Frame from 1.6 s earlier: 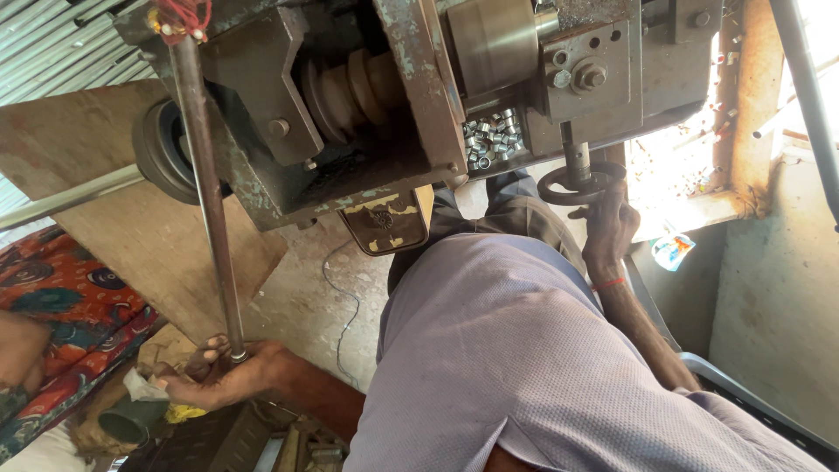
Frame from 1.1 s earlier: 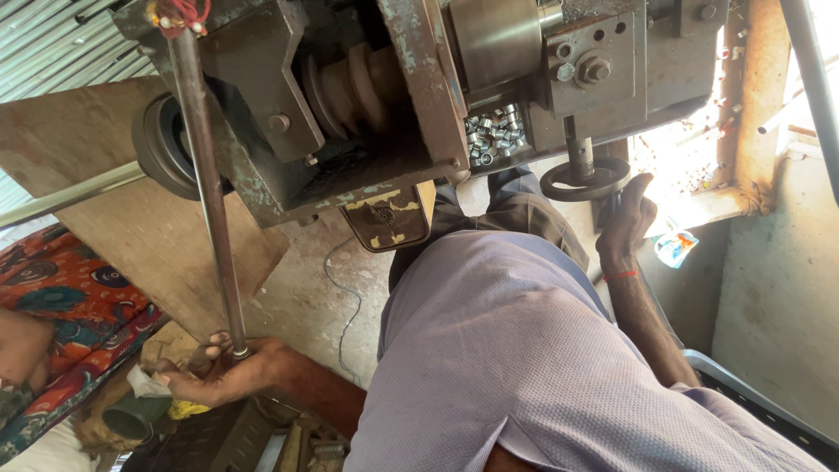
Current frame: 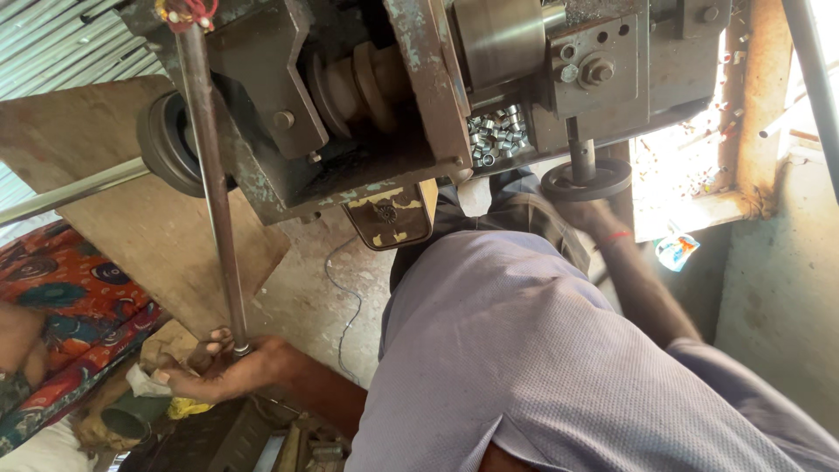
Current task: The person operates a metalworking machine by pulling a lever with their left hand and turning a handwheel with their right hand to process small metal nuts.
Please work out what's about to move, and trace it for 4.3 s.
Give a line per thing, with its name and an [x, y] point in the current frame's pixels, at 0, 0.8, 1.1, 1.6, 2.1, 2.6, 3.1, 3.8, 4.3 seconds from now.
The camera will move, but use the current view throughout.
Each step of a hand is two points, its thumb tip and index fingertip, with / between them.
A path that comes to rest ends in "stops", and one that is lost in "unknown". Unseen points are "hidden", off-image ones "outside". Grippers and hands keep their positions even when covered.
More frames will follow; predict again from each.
left hand: [171, 380]/[166, 350] [185, 388]/[167, 359] [179, 385]/[166, 351] [173, 385]/[159, 353] [219, 365]/[178, 370] [169, 379]/[158, 353] [170, 378]/[162, 352] [178, 387]/[161, 356] [229, 351]/[190, 369]
right hand: [539, 189]/[556, 183] [644, 174]/[595, 192] [650, 171]/[601, 192] [548, 177]/[554, 176] [568, 178]/[556, 161] [588, 180]/[579, 164] [641, 172]/[594, 188] [541, 186]/[548, 173] [562, 187]/[557, 174]

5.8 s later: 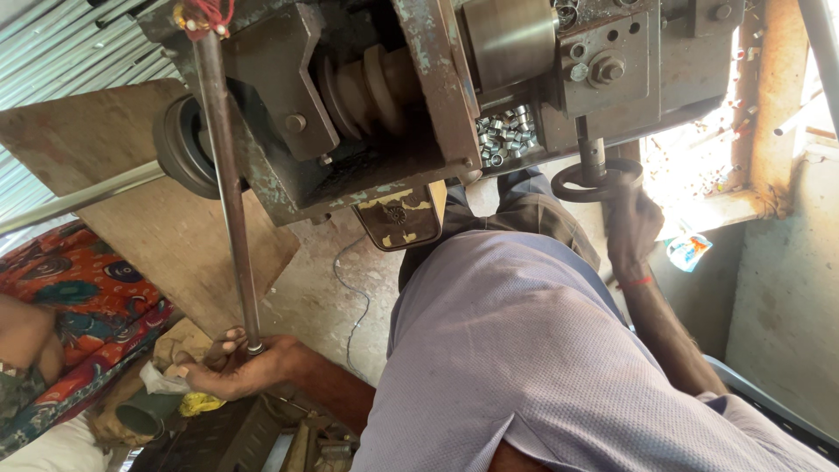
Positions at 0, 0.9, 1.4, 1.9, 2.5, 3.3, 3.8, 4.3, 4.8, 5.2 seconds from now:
left hand: [191, 379]/[180, 349] [188, 375]/[182, 348] [186, 375]/[180, 350] [192, 382]/[188, 350] [210, 383]/[181, 360] [188, 377]/[177, 350] [214, 379]/[183, 352] [193, 381]/[183, 345] [216, 362]/[178, 360] [204, 379]/[199, 344]
right hand: [624, 171]/[604, 194] [570, 178]/[580, 170] [564, 190]/[566, 181] [657, 166]/[607, 187] [573, 172]/[571, 167] [574, 190]/[566, 189] [621, 177]/[591, 196] [667, 167]/[619, 194] [594, 170]/[598, 167] [577, 187]/[570, 178]

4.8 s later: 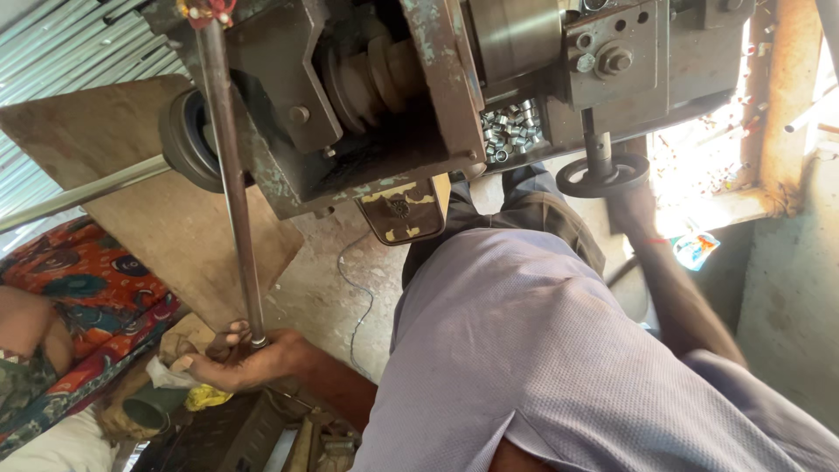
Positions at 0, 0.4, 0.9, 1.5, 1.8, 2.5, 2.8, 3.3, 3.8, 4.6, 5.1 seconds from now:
left hand: [221, 355]/[182, 353] [208, 372]/[204, 338] [188, 366]/[191, 340] [192, 372]/[190, 340] [195, 373]/[187, 338] [195, 371]/[190, 339] [245, 336]/[201, 360] [191, 368]/[187, 337] [194, 371]/[189, 343] [215, 364]/[184, 347] [207, 368]/[207, 337]
right hand: [600, 166]/[604, 163] [583, 183]/[575, 174] [610, 169]/[601, 163] [659, 167]/[614, 173] [678, 161]/[625, 191] [577, 197]/[570, 199] [575, 172]/[581, 160] [570, 183]/[564, 177] [664, 168]/[611, 189] [573, 178]/[577, 168] [577, 169]/[573, 144]

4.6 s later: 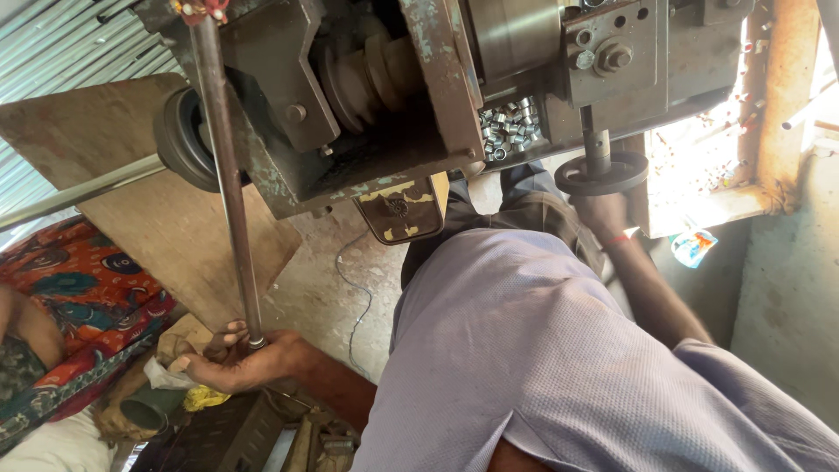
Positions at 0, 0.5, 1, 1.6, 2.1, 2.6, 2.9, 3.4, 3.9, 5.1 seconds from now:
left hand: [213, 365]/[181, 348] [204, 369]/[205, 338] [194, 370]/[196, 344] [225, 348]/[190, 352] [209, 363]/[182, 345] [193, 372]/[185, 340] [235, 334]/[194, 364] [199, 376]/[187, 341] [216, 364]/[184, 351] [211, 366]/[181, 354]
right hand: [571, 176]/[575, 166] [576, 167]/[571, 142] [593, 170]/[590, 165] [666, 164]/[612, 191] [591, 173]/[580, 187] [569, 202]/[562, 201] [573, 171]/[574, 159] [572, 179]/[564, 179] [662, 165]/[610, 179] [554, 204]/[562, 205]

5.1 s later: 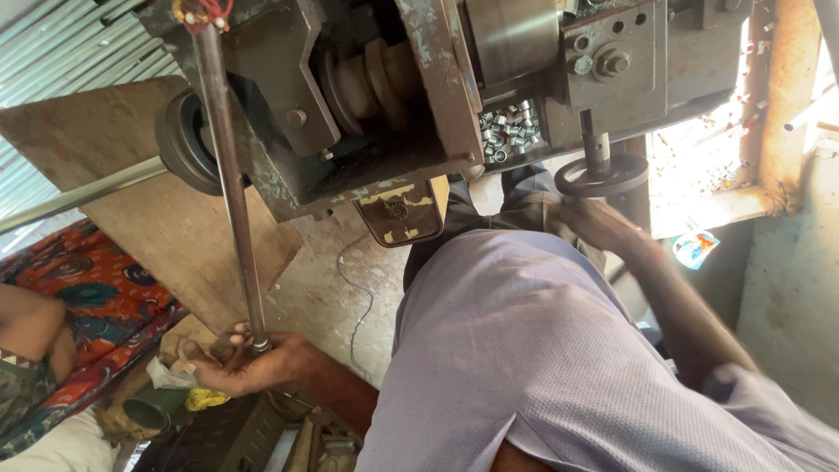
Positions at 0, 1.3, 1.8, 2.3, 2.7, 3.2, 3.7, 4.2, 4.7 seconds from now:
left hand: [213, 367]/[184, 355] [215, 362]/[189, 350] [193, 376]/[186, 341] [241, 334]/[198, 357] [233, 344]/[193, 368] [222, 355]/[191, 356] [194, 370]/[189, 338] [200, 375]/[188, 342] [208, 369]/[178, 355]
right hand: [554, 206]/[562, 207] [662, 171]/[611, 182] [671, 166]/[623, 198] [605, 190]/[597, 186] [574, 175]/[571, 166] [585, 173]/[581, 176] [663, 166]/[610, 177] [671, 166]/[621, 195] [606, 187]/[593, 184]

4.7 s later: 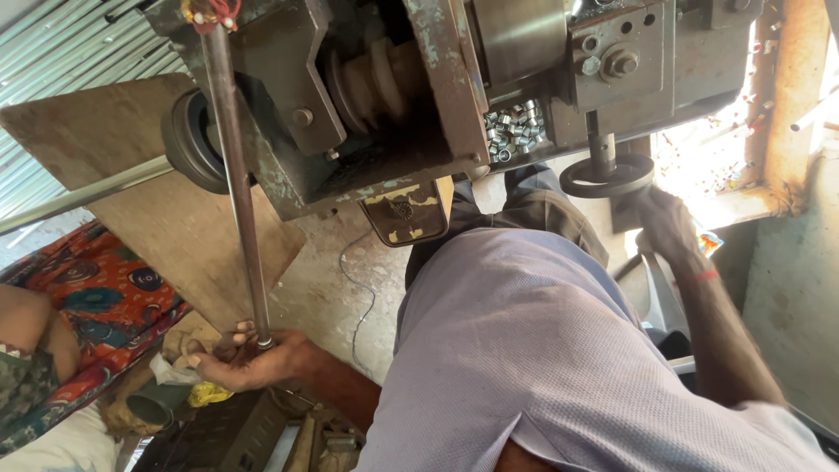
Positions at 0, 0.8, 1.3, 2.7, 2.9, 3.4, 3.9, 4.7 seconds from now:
left hand: [212, 366]/[183, 352] [201, 370]/[182, 345] [223, 349]/[191, 351] [256, 333]/[220, 364] [241, 337]/[206, 362] [214, 367]/[180, 354] [231, 347]/[198, 353] [237, 333]/[201, 356]
right hand: [610, 187]/[597, 184] [617, 167]/[611, 157] [658, 170]/[614, 174] [589, 189]/[582, 177] [576, 175]/[577, 165] [563, 191]/[562, 185] [678, 165]/[625, 190] [558, 170]/[570, 181]

